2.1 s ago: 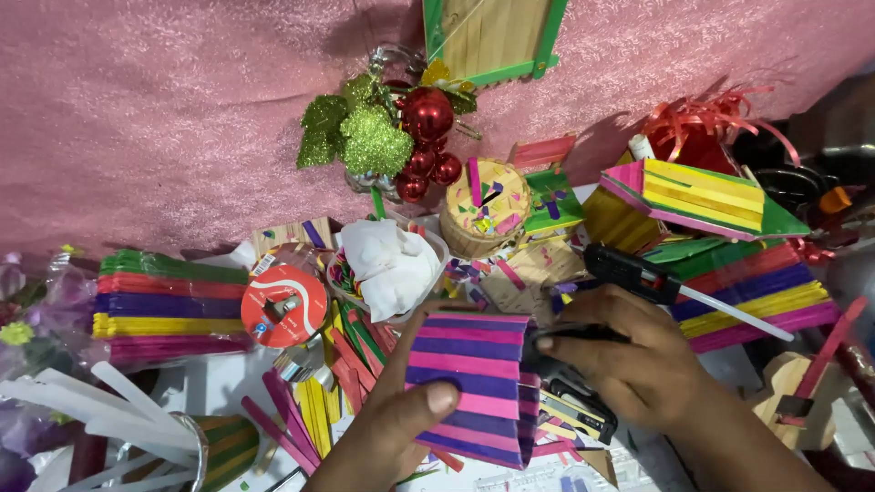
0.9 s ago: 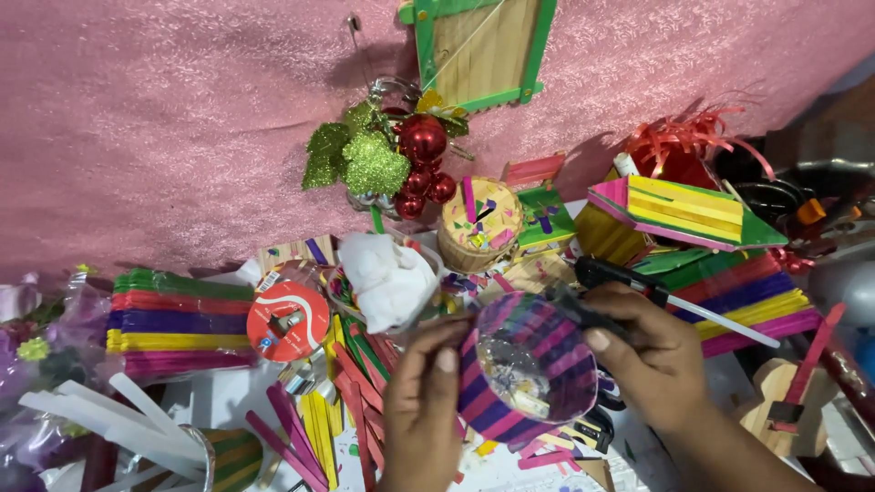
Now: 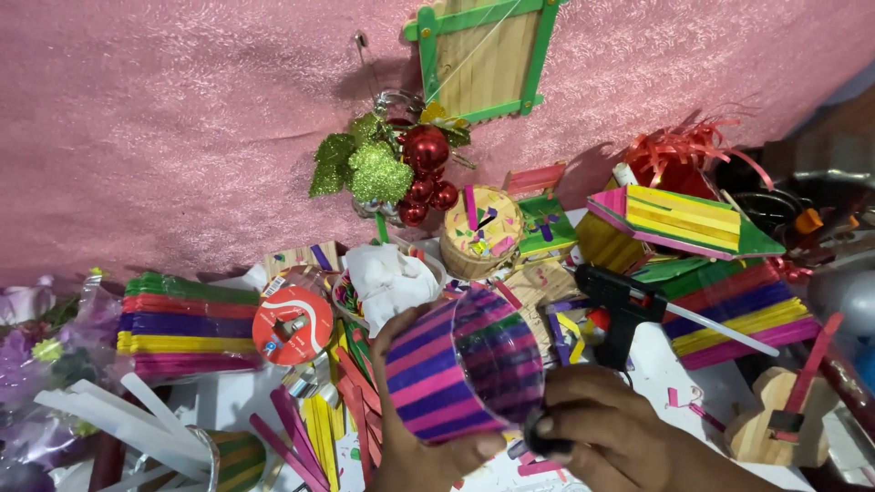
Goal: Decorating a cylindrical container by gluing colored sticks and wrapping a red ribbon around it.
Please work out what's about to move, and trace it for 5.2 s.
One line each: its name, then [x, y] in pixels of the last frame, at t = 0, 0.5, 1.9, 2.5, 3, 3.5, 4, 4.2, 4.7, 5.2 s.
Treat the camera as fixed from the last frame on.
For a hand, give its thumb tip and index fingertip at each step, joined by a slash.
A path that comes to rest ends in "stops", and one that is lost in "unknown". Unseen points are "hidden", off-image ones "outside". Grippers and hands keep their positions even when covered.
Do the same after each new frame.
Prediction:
pink and purple striped craft-stick cup: [465, 364] [472, 382] hidden hidden [492, 419] [520, 384] [480, 387] [460, 379] [473, 404] [490, 417]
folded black sandpaper piece: [547, 432] [560, 407] [567, 442] [571, 378] [575, 386] [588, 340] [543, 367] [535, 386] [555, 372] [566, 404]
left hand: [494, 449]/[409, 318] [486, 466]/[428, 311] unknown
right hand: [566, 451]/[547, 423] [594, 426]/[564, 407] [581, 421]/[565, 410] [585, 398]/[572, 381] [601, 405]/[573, 387] [602, 366]/[596, 342] [591, 398]/[561, 369] [569, 412]/[545, 386] [588, 404]/[561, 384] [588, 412]/[565, 407]

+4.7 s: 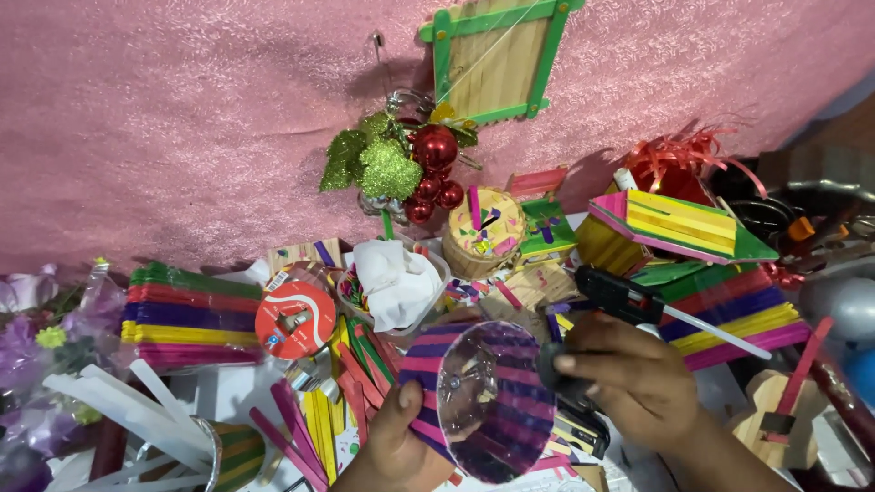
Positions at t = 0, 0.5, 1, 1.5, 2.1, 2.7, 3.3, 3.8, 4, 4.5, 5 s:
pink and purple striped craft-stick cup: [479, 399] [492, 414] [494, 400] [525, 411] [506, 395] [511, 405] [514, 409] [501, 400] [492, 401] stops
folded black sandpaper piece: [558, 369] [569, 400] [593, 328] [568, 326] [574, 394] [569, 373] [578, 388] [580, 437] [568, 457] [559, 460] [556, 454]
left hand: [410, 382]/[469, 323] [426, 393]/[482, 363] [439, 394]/[486, 329] [546, 473]/[499, 351] [539, 448]/[490, 368] [536, 461]/[492, 380] [545, 468]/[495, 386] [522, 450]/[483, 368] [509, 442]/[480, 361] [496, 423]/[483, 351] [500, 424]/[487, 353]
right hand: [590, 400]/[565, 381] [590, 408]/[568, 403] [614, 353]/[588, 329] [590, 360]/[577, 331] [574, 407]/[567, 376] [572, 396]/[564, 375] [582, 392]/[570, 374] [591, 429]/[565, 409] [563, 440]/[559, 428] [565, 448]/[548, 432] [553, 425]/[553, 410]

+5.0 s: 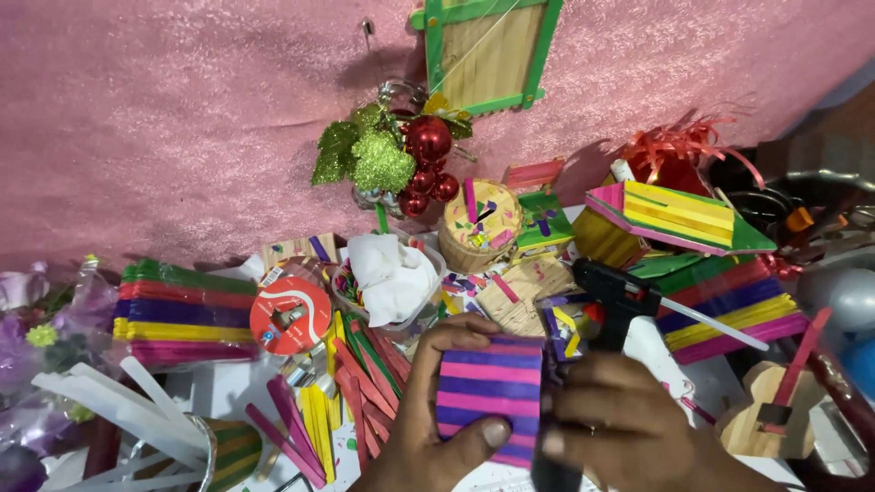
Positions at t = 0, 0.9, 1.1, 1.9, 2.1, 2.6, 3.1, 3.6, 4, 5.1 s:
pink and purple striped craft-stick cup: [491, 400] [500, 399] [495, 394] [498, 396] [498, 393] [498, 374] [506, 372] [489, 386] stops
folded black sandpaper piece: [556, 448] [563, 329] [567, 424] [558, 347] [563, 371] [555, 351] [556, 349] [544, 373] [536, 425] [538, 386]
left hand: [500, 419]/[487, 347] [513, 434]/[492, 352] [513, 433]/[487, 352] [520, 448]/[482, 359] [520, 443]/[482, 358] [498, 403]/[476, 314] [499, 383]/[496, 329] [473, 370]/[487, 335] stops
right hand: [553, 420]/[553, 405] [576, 351]/[570, 330] [578, 410]/[560, 387] [569, 379]/[555, 361] [569, 388]/[557, 362] [556, 366]/[552, 341] [555, 370]/[552, 338] [559, 399]/[538, 378] [547, 408]/[528, 396] [547, 416]/[528, 396]

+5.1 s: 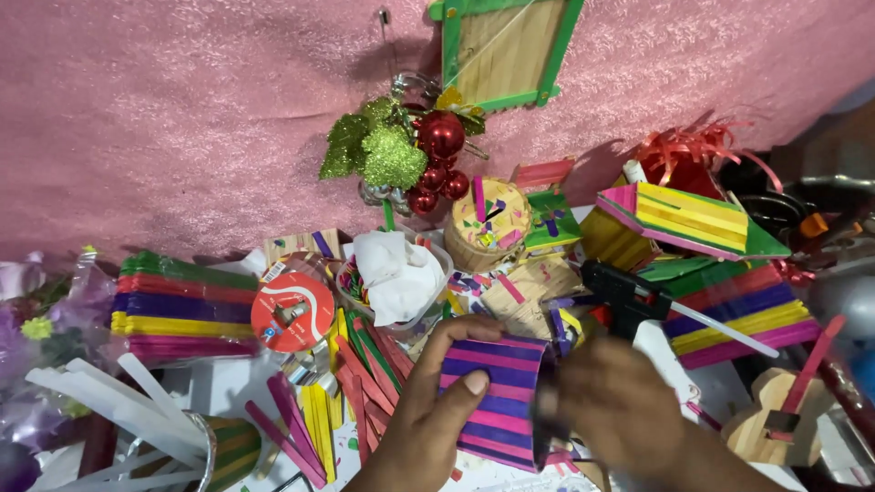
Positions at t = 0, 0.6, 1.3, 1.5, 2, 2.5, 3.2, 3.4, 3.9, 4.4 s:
pink and purple striped craft-stick cup: [495, 399] [497, 375] [496, 385] [498, 392] [494, 388] [494, 394] [495, 393] [496, 394] [499, 382] [493, 378]
folded black sandpaper piece: [550, 396] [584, 345] [567, 359] [569, 379] [550, 423] [556, 438] [564, 376] [570, 352] [575, 358] [552, 396]
left hand: [484, 377]/[496, 340] [466, 358]/[482, 310] [485, 365]/[488, 312] [489, 367]/[494, 325] [489, 367]/[489, 327] [489, 370]/[494, 330] [492, 375]/[495, 333] [494, 378]/[497, 334] [486, 361]/[488, 305] [481, 356]/[471, 287]
right hand: [559, 427]/[540, 407] [596, 365]/[589, 348] [569, 391]/[582, 346] [562, 403]/[584, 355] [581, 424]/[558, 412] [572, 425]/[559, 410] [588, 395]/[573, 384] [586, 379]/[571, 376] [574, 371]/[581, 346] [550, 395]/[545, 381]

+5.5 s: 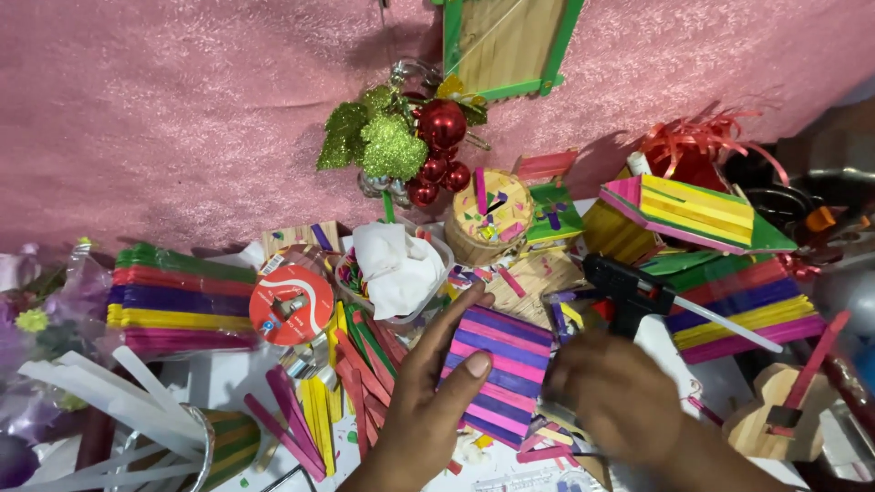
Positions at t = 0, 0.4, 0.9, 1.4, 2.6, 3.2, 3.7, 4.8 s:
folded black sandpaper piece: [555, 388] [582, 370] [560, 374] [561, 415] [568, 362] [583, 324] [582, 329] [558, 420]
left hand: [485, 353]/[481, 285] [494, 375]/[485, 283] [485, 361]/[480, 291] [492, 364]/[485, 293] [492, 364]/[483, 293] [473, 355]/[485, 295] [473, 354]/[482, 291] [486, 350]/[491, 302]
right hand: [572, 389]/[556, 375] [581, 380]/[577, 353] [572, 396]/[562, 375] [575, 400]/[565, 392] [585, 382]/[572, 367] [585, 341]/[595, 312] [584, 347]/[591, 321] [570, 407]/[562, 394]

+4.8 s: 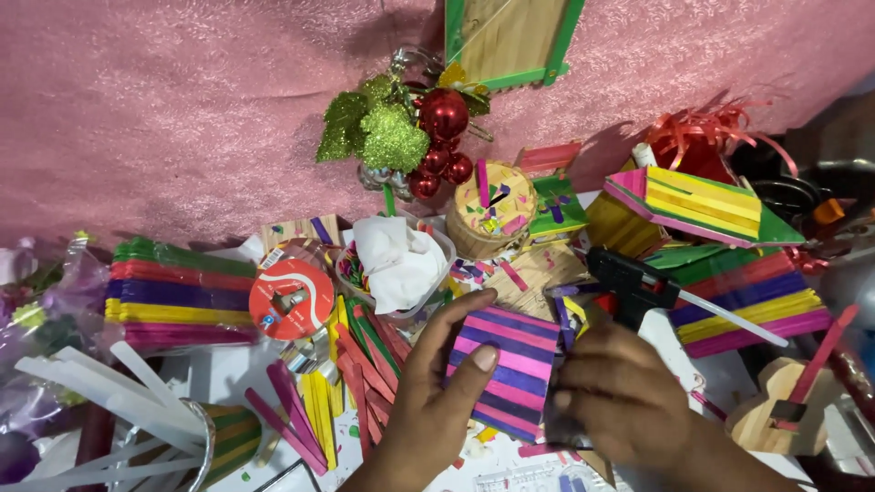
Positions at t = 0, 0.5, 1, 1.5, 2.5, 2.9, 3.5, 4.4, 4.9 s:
folded black sandpaper piece: [562, 417] [552, 413] [553, 414] [565, 361] [615, 358] [581, 345] [565, 360] [553, 422] [565, 361]
left hand: [490, 346]/[494, 297] [482, 345]/[487, 303] [486, 344]/[489, 301] [490, 351]/[491, 302] [447, 324]/[494, 295] [498, 360]/[500, 303] [497, 359]/[497, 306] [492, 348]/[496, 298] [498, 350]/[502, 299]
right hand: [574, 403]/[566, 390] [580, 395]/[561, 389] [581, 398]/[558, 393] [583, 372]/[566, 364] [621, 363]/[624, 345] [583, 359]/[579, 341] [578, 378]/[565, 367] [569, 402]/[558, 395] [591, 385]/[567, 368]

